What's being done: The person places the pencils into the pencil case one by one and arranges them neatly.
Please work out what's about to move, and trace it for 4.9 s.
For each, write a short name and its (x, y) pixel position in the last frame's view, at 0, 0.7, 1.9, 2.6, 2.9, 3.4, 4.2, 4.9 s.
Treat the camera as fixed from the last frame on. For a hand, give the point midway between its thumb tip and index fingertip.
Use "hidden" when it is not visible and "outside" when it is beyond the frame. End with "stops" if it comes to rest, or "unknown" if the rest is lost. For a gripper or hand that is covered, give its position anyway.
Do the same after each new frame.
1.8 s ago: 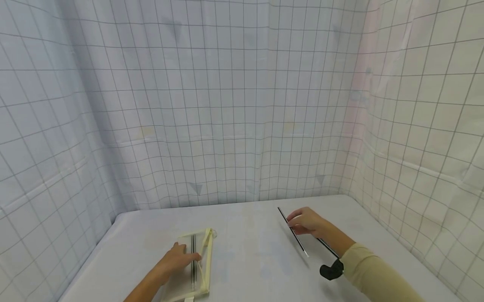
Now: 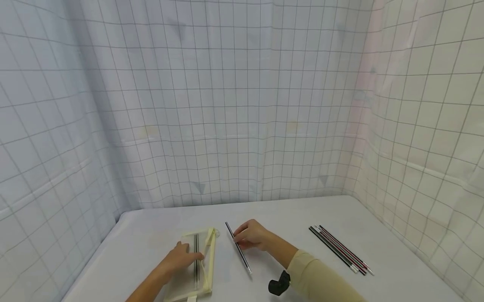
black and silver striped pencil: (239, 249) (225, 258) (194, 258) stops
right hand: (226, 238) (212, 246) (195, 248) (196, 244) (200, 240) (212, 234) (234, 227) (254, 222)

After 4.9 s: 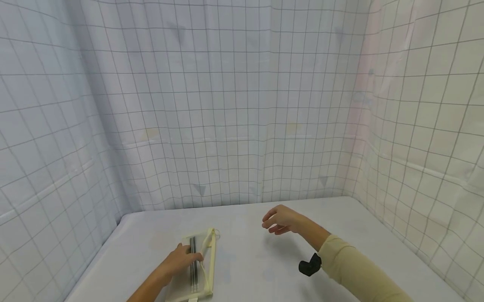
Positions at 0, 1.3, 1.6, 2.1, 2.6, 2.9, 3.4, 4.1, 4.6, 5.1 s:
black pencil with white eraser: (346, 247) (346, 247) (346, 247) (346, 247) (346, 247) (345, 246) (346, 245) (343, 237) (331, 232) (317, 231)
right hand: (255, 224) (298, 220) (307, 220) (322, 225) (327, 235) (326, 237) (328, 237) (326, 232) (315, 225) (301, 223)

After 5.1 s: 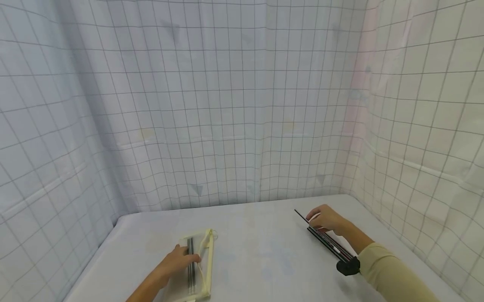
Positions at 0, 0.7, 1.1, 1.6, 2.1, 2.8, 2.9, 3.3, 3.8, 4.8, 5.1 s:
black pencil with white eraser: (316, 231) (297, 234) (281, 236) (265, 240) (253, 242) (227, 257) (224, 258) (208, 260) (191, 264) stops
right hand: (300, 223) (281, 223) (266, 227) (251, 230) (239, 233) (213, 248) (210, 248) (196, 250) (192, 251) (203, 240) (208, 239)

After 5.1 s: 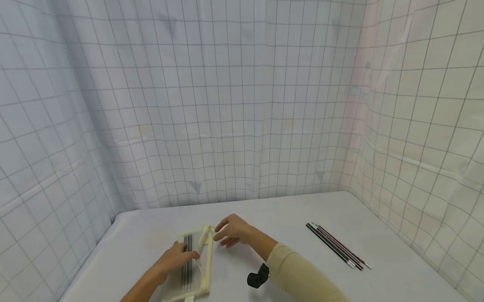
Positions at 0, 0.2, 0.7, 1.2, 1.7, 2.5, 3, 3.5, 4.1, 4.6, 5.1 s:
right hand: (207, 236) (211, 234) (226, 229) (241, 223) (264, 221) (291, 221) (311, 222) (325, 235) stops

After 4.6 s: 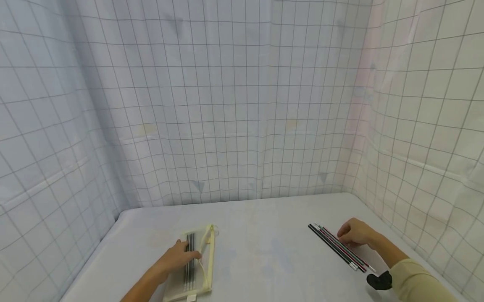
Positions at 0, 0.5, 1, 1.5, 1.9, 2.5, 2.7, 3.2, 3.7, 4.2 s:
red pencil with white eraser: (349, 248) (349, 247) (346, 237) (334, 232) (324, 232) (305, 234) (301, 236) (291, 240) (276, 244) (256, 249)
right hand: (331, 238) (330, 237) (327, 229) (317, 222) (308, 222) (290, 224) (286, 225) (277, 229) (262, 232) (242, 237)

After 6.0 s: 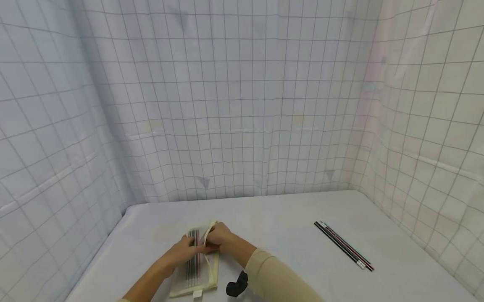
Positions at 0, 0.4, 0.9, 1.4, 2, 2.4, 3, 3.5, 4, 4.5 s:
right hand: (197, 241) (199, 239) (203, 237) (216, 233) (240, 225) (256, 222) (280, 219) (301, 219) (324, 224) (331, 235)

